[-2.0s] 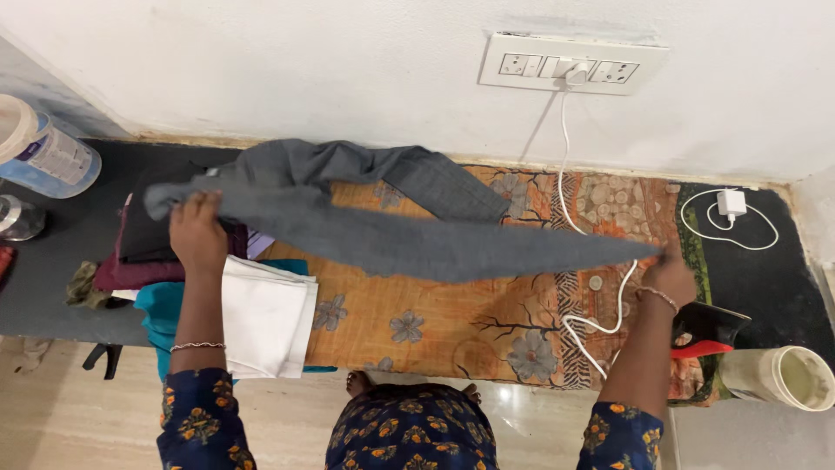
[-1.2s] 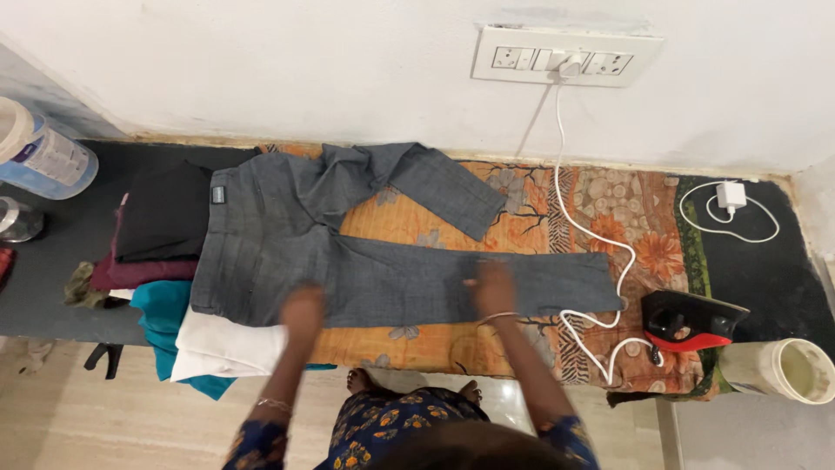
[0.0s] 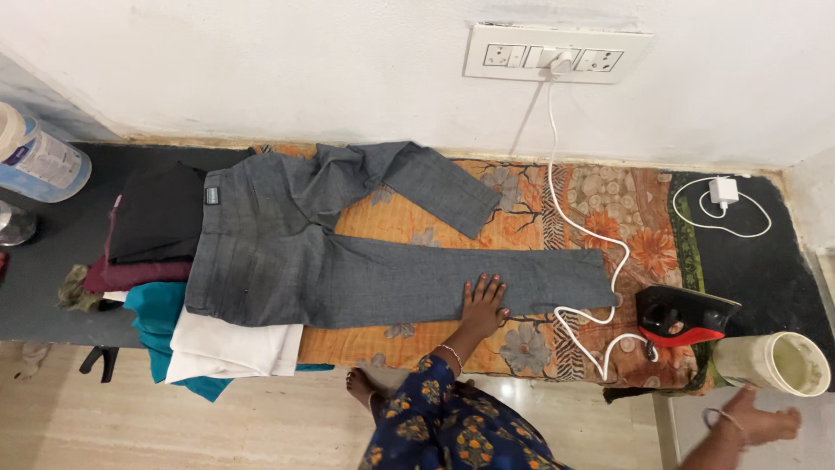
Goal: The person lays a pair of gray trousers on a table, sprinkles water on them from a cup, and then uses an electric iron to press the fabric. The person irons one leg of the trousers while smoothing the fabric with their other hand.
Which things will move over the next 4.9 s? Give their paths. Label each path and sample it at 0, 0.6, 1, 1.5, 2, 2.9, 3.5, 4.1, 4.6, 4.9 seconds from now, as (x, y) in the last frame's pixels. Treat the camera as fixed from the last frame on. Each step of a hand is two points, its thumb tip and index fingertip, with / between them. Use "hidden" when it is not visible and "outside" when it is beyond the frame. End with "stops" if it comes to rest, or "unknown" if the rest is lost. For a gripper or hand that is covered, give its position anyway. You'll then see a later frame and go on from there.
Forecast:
cream plastic cup: (774, 363) (774, 372) (733, 422) (530, 374) (463, 345) stops
left hand: (512, 308)/(507, 278) (500, 340)/(497, 313) (562, 394)/(566, 346) (525, 411)/(515, 344) (474, 370)/(458, 338) (451, 372)/(408, 344) (449, 377)/(411, 348) (439, 375)/(405, 346) (454, 383)/(414, 346) (451, 383)/(416, 345)
right hand: (752, 377)/(811, 404) (759, 378)/(773, 378) (724, 446)/(714, 439) (546, 406)/(539, 398) (475, 368)/(475, 360) (399, 296)/(398, 299) (539, 271)/(538, 270) (581, 257)/(573, 255) (481, 338)/(472, 340) (469, 348)/(458, 350)

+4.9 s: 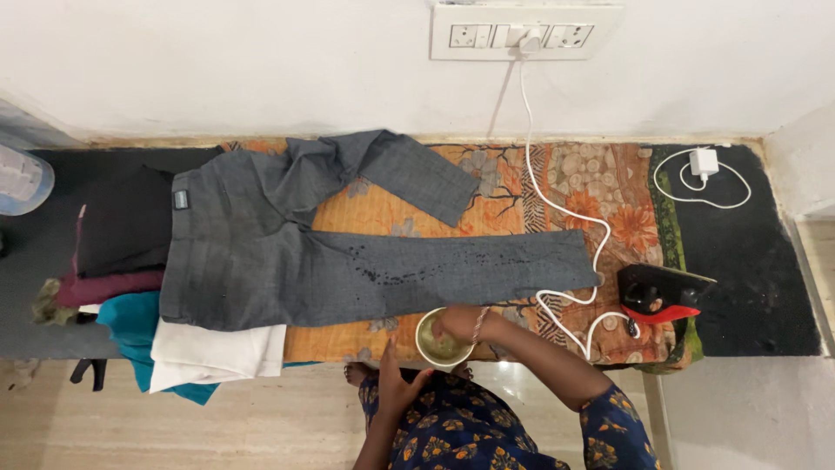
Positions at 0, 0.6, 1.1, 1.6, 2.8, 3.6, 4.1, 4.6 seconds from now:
left hand: (430, 369)/(393, 333) (400, 367)/(365, 338) (385, 360)/(347, 335) (358, 346)/(325, 327) (162, 290)/(117, 296) (246, 305)/(239, 309) (301, 302)/(304, 309) (318, 308)/(316, 306)
right hand: (447, 334)/(437, 336) (447, 257)/(444, 263) (438, 311)/(429, 307) (428, 335)/(428, 333) (204, 214)/(193, 225) (272, 291)/(275, 290) (390, 282)/(394, 274) (427, 334)/(428, 327)

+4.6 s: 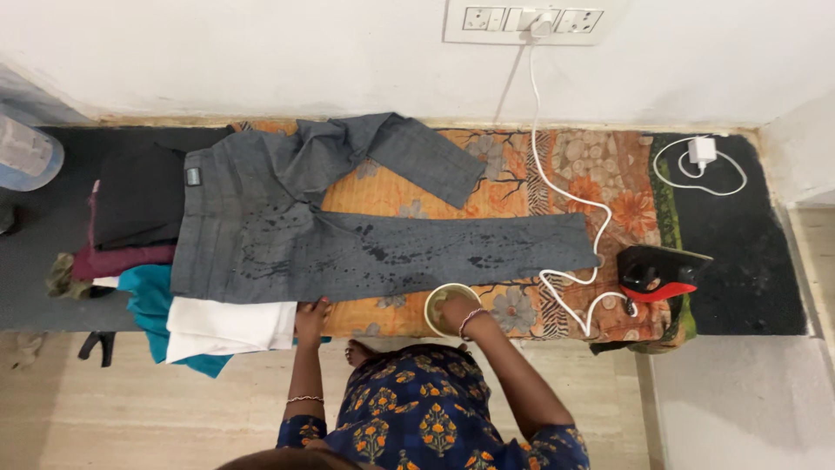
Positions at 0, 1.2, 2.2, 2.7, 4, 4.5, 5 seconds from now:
left hand: (328, 291)/(326, 289) (355, 339)/(345, 314) (359, 335)/(344, 316) (356, 336)/(351, 318) (354, 333)/(347, 317) stops
right hand: (437, 317)/(437, 310) (342, 240)/(331, 237) (439, 264)/(444, 235) (430, 241)/(433, 220) (415, 262)/(406, 239) (423, 252)/(427, 244) (474, 310)/(487, 319)

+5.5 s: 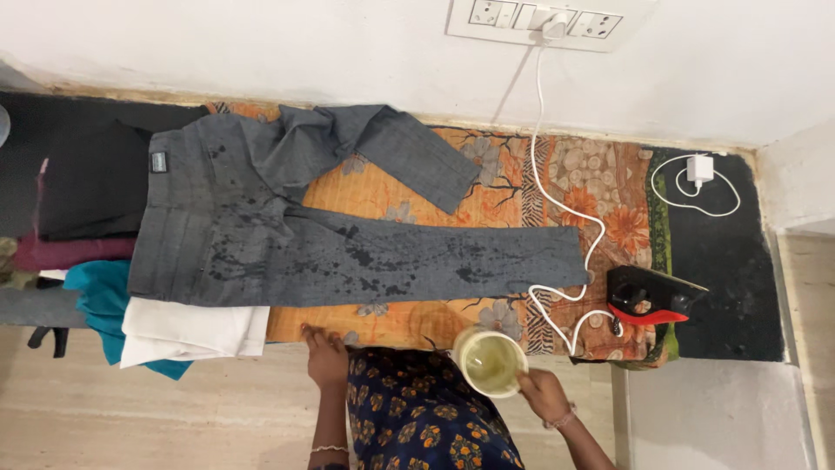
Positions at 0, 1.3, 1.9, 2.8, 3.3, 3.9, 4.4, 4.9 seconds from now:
cream plastic cup: (491, 362) (737, 336) stops
left hand: (334, 332)/(316, 324) (339, 321)/(319, 318) (326, 304)/(294, 311) (253, 294)/(289, 280) (354, 286)/(351, 262) (317, 289)/(300, 267) (343, 327)/(320, 313) (342, 305)/(315, 291)
right hand: (515, 371)/(521, 386) (755, 351)/(749, 353) (725, 339)/(694, 347) (462, 270)/(455, 271) (395, 294)/(396, 267) (476, 309)/(482, 296) (661, 326)/(698, 334) (658, 300)/(691, 296)

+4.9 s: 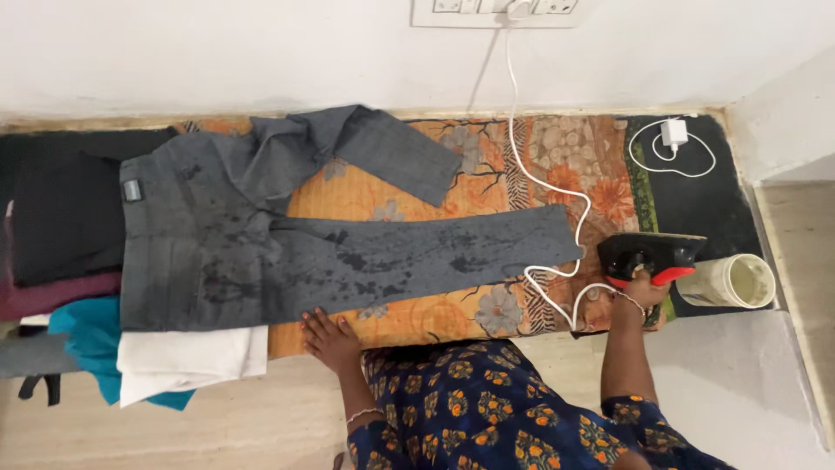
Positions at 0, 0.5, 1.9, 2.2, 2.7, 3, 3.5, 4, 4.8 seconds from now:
red and black electric iron: (648, 258) (561, 227) (482, 244) (463, 249) (418, 253) (443, 252) (407, 247) (340, 238) (420, 255)
left hand: (342, 311)/(313, 301) (351, 317)/(325, 308) (352, 322)/(322, 306) (352, 322)/(320, 305) (380, 279)/(352, 249) (360, 297)/(324, 264) (341, 300)/(300, 269) (338, 300)/(292, 272) (313, 292)/(291, 275)
right hand: (647, 261)/(678, 252) (597, 224)/(617, 210) (473, 258)/(492, 239) (451, 260)/(470, 242) (404, 266)/(423, 247) (433, 259)/(457, 243) (404, 255)/(428, 240) (328, 248)/(347, 232) (423, 268)/(443, 251)

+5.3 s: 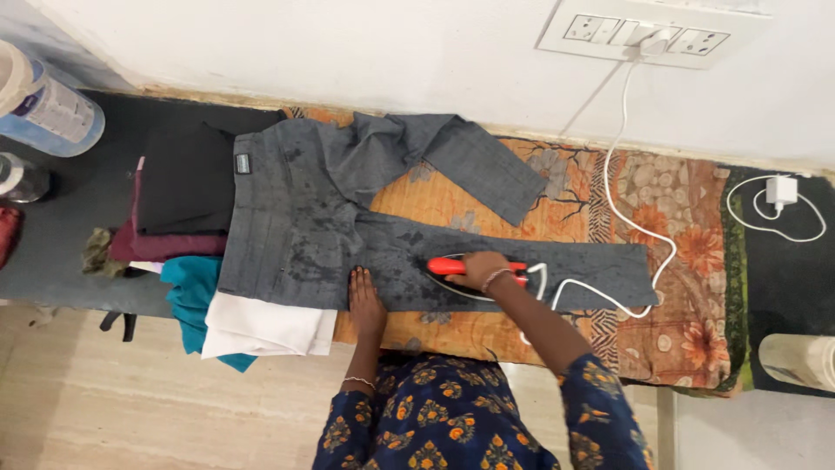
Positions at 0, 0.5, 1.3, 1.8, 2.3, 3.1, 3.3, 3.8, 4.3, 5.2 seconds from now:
red and black electric iron: (475, 274) (412, 269) (438, 291) (504, 302) (482, 291) (508, 280) (531, 283) (594, 290) (627, 296) (645, 285)
left hand: (374, 283)/(364, 263) (347, 295)/(338, 276) (370, 298)/(359, 280) (378, 297)/(367, 282) (386, 287)/(384, 268) (436, 270)/(428, 246) (436, 271)/(428, 245) (437, 270)/(429, 245) (435, 271)/(427, 245) (435, 275)/(423, 250)
right hand: (446, 279)/(468, 265) (387, 282)/(407, 266) (416, 311)/(428, 291) (480, 316)/(499, 299) (458, 287)/(481, 284) (489, 266)/(511, 270) (516, 264)/(544, 271) (587, 268)/(611, 283) (616, 270)/(648, 285) (629, 262)/(661, 277)

